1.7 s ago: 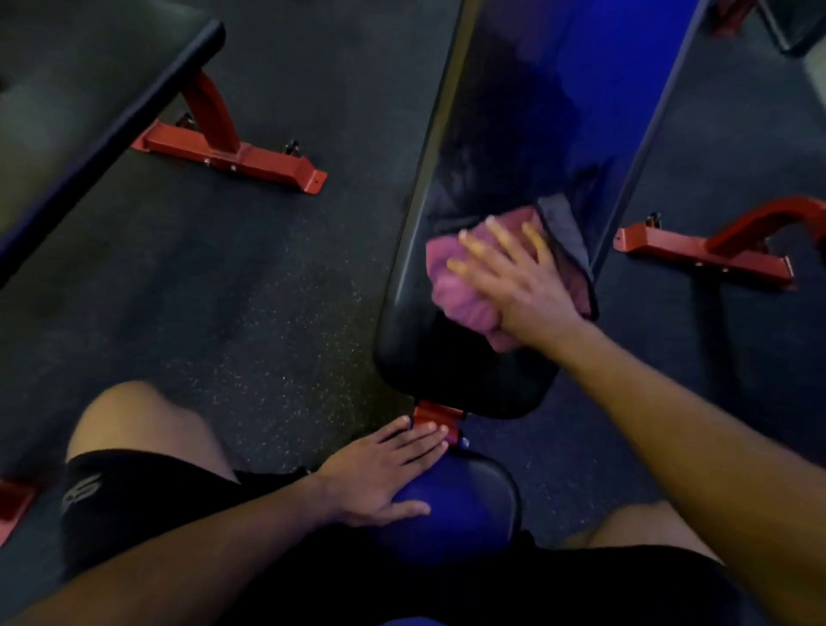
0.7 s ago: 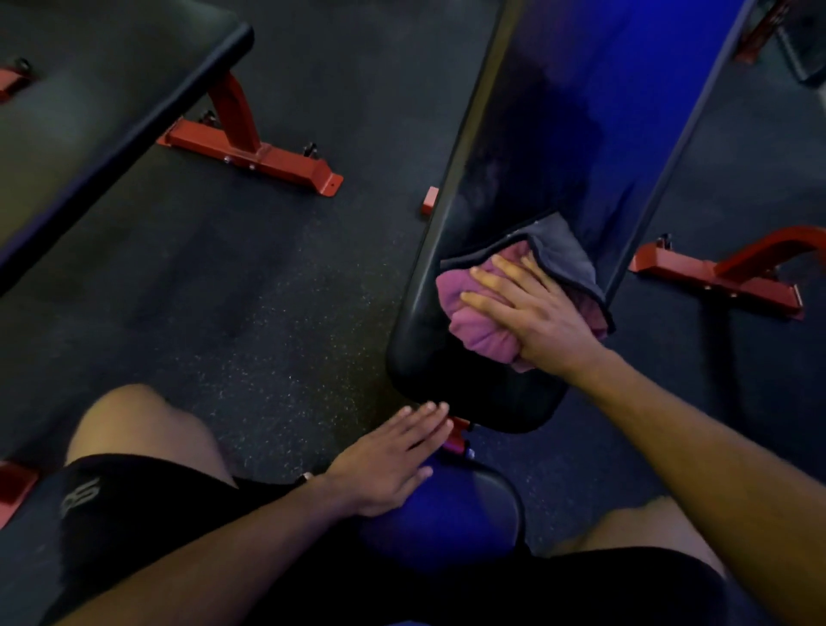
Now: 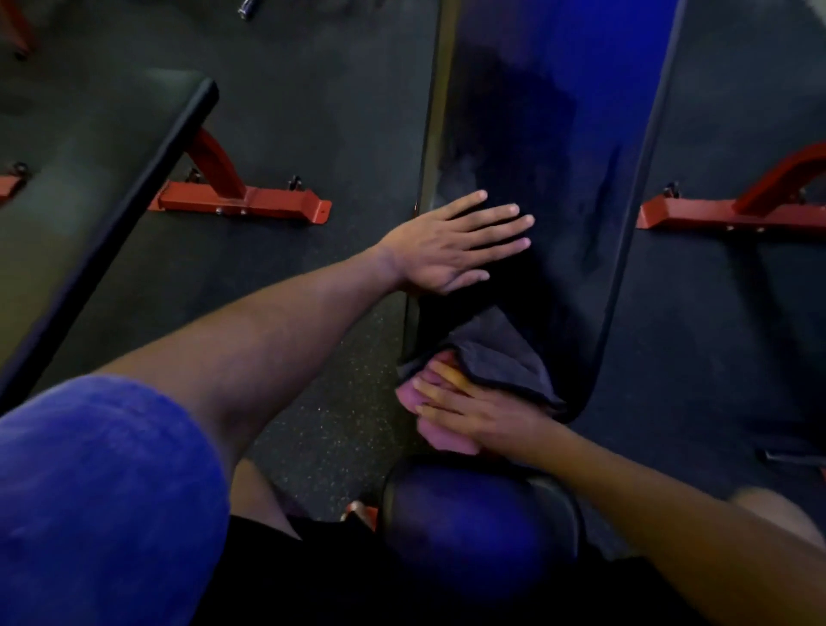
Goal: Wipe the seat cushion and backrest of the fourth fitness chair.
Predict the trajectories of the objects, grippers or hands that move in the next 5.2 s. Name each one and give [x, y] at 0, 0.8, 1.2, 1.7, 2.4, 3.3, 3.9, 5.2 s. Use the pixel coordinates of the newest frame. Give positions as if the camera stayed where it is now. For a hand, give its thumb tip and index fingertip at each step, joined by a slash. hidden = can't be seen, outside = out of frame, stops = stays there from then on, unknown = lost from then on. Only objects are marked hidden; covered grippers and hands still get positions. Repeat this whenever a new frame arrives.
pink and gray cleaning cloth: [471, 374] [518, 376] [451, 377] [569, 431] [395, 418] [480, 431] [570, 424] [587, 394]
left hand: [486, 267]/[519, 231] [485, 264]/[519, 229] [489, 266]/[519, 226] [470, 554]/[502, 519] [459, 555]/[479, 514] [473, 558]/[493, 529] [530, 322]/[534, 264] [529, 319]/[535, 263]
right hand: [442, 412]/[414, 389] [500, 406]/[469, 388] [450, 419]/[424, 392] [590, 427]/[589, 409] [423, 412]/[425, 403] [514, 432]/[510, 422] [589, 388]/[571, 389] [617, 363]/[620, 344]

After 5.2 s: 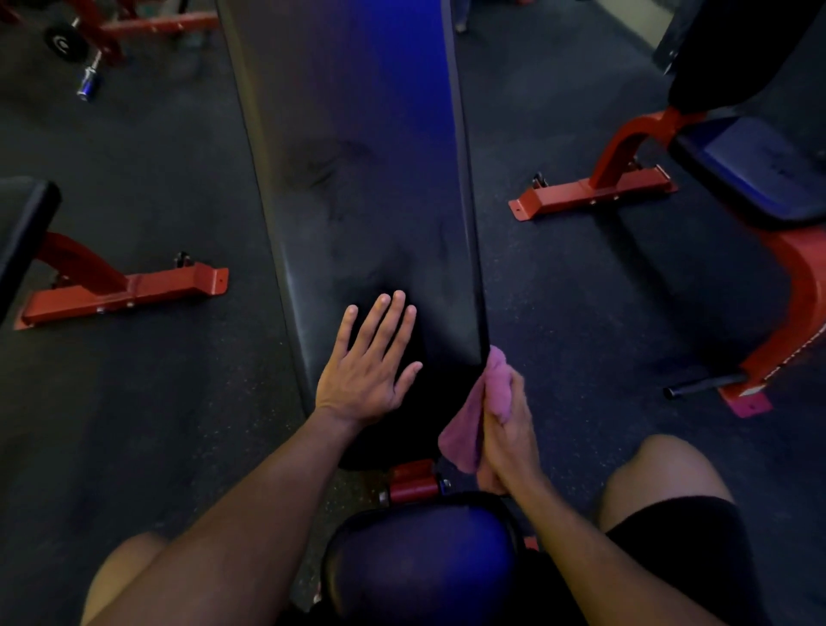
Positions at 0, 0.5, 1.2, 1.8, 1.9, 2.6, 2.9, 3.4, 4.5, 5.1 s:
pink and gray cleaning cloth: [479, 413] [467, 304] [465, 267] [461, 232] [456, 214] [266, 212] [268, 253] [274, 266] [296, 356] [319, 407]
left hand: [413, 356]/[402, 304] [398, 232]/[388, 177] [396, 236]/[387, 179] [392, 246]/[380, 192] [382, 290]/[364, 237] [398, 422]/[379, 375] [394, 424]/[378, 377] [390, 424]/[376, 375] [426, 551]/[428, 497] [433, 560]/[429, 506]
right hand: [494, 377]/[495, 358] [473, 262]/[477, 245] [467, 222]/[471, 209] [469, 219]/[462, 178] [447, 213]/[427, 176] [264, 324]/[278, 299] [269, 328]/[275, 306] [280, 332]/[270, 317] [293, 442]/[292, 416] unknown

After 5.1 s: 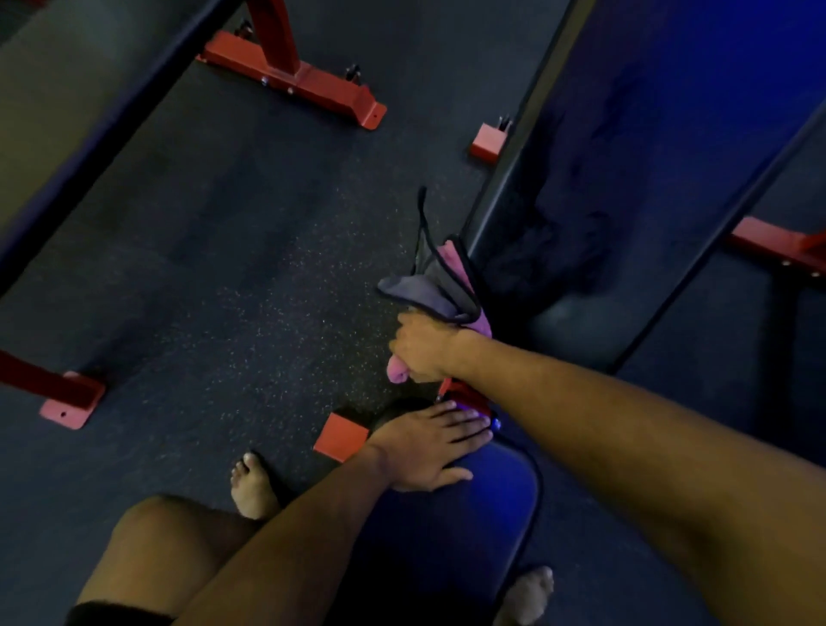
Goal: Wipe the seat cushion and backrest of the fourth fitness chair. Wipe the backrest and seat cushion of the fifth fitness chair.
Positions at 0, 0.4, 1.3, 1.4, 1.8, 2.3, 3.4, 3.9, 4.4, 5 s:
pink and gray cleaning cloth: [481, 307] [512, 385] outside hidden hidden hidden outside outside outside outside
left hand: [465, 471]/[479, 430] [465, 585]/[468, 503] outside outside outside outside outside outside outside outside

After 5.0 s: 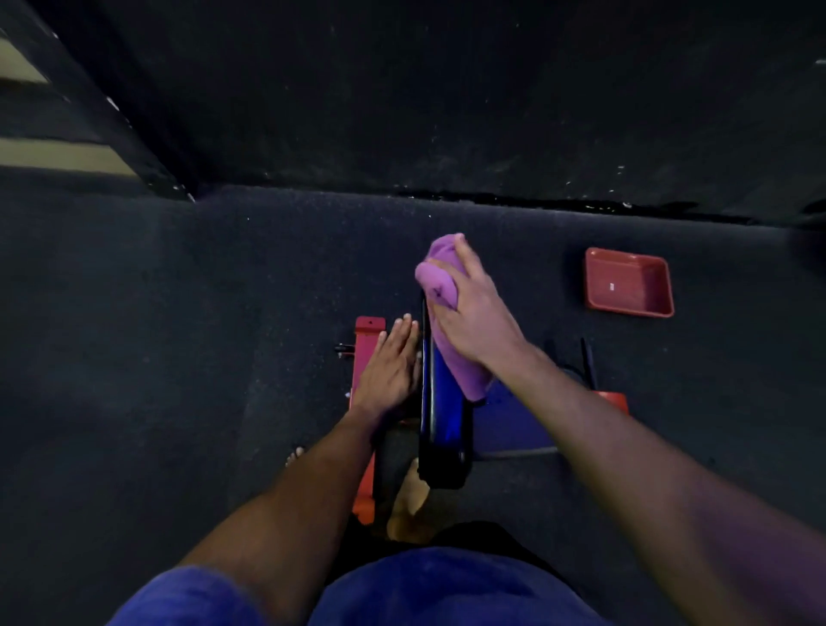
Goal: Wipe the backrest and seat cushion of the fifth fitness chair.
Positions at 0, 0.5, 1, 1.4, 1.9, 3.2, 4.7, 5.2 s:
pink and gray cleaning cloth: [450, 307] [452, 345] [457, 370] [516, 409] [421, 461] [415, 509] hidden [448, 485]
left hand: [419, 358]/[414, 328] [417, 378]/[411, 346] [417, 377]/[410, 340] [410, 332]/[401, 285] [452, 417]/[503, 387] [460, 391]/[487, 336] unknown
right hand: [435, 301]/[435, 257] [437, 363]/[432, 299] [434, 413]/[432, 339] [513, 397]/[516, 356] [479, 468]/[476, 461] [456, 505]/[471, 499] unknown

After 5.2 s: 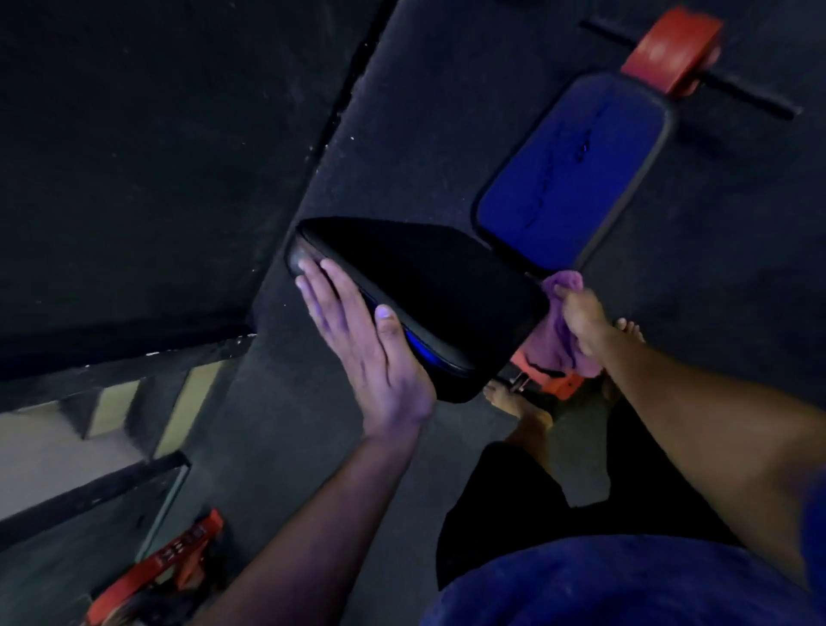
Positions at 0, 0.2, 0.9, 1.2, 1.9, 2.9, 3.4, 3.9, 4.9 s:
pink and gray cleaning cloth: [558, 329] [577, 325] [376, 175] [293, 165] [356, 197] [345, 216] [384, 171] [452, 221] [440, 219]
left hand: [363, 309]/[319, 275] [365, 310]/[318, 274] [366, 313]/[324, 268] [351, 271]/[305, 254] [360, 249]/[291, 245] [351, 259]/[295, 253] [331, 235]/[283, 233] [329, 244]/[286, 232] [313, 253]/[286, 236]
right hand: [554, 290]/[542, 286] [572, 287]/[558, 280] [304, 110]/[290, 116] [239, 161]/[243, 178] [310, 239]/[316, 251] [304, 239]/[320, 252] [349, 191]/[357, 202] [416, 248]/[428, 248] [401, 229]/[416, 240]

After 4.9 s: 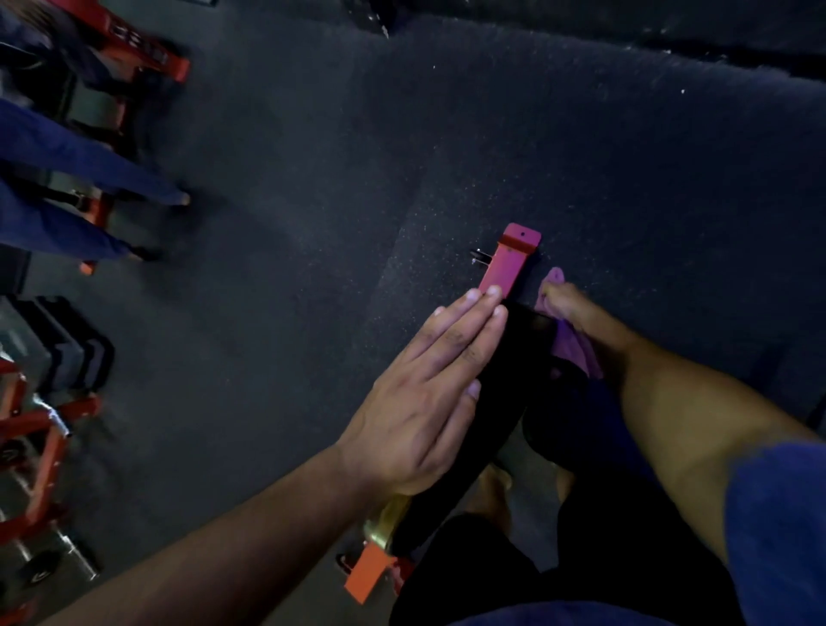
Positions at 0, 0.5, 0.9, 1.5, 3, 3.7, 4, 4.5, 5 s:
pink and gray cleaning cloth: [568, 333] [522, 536] [525, 382] [543, 345] [476, 488] [493, 462] [562, 419] [558, 341] [561, 349]
left hand: [471, 370]/[489, 304] [449, 361]/[463, 300] [440, 401]/[449, 334] [439, 390]/[451, 326] [452, 430]/[457, 358] [449, 435]/[457, 363] [450, 444]/[473, 380] [459, 452]/[467, 377] [448, 443]/[468, 378]
right hand: [549, 286]/[538, 307] [540, 535]/[495, 531] [496, 365]/[520, 315] [513, 346]/[562, 280] [498, 440]/[505, 431] [496, 445]/[514, 419] [576, 382]/[587, 364] [570, 328]/[583, 327] [566, 330]/[565, 321]

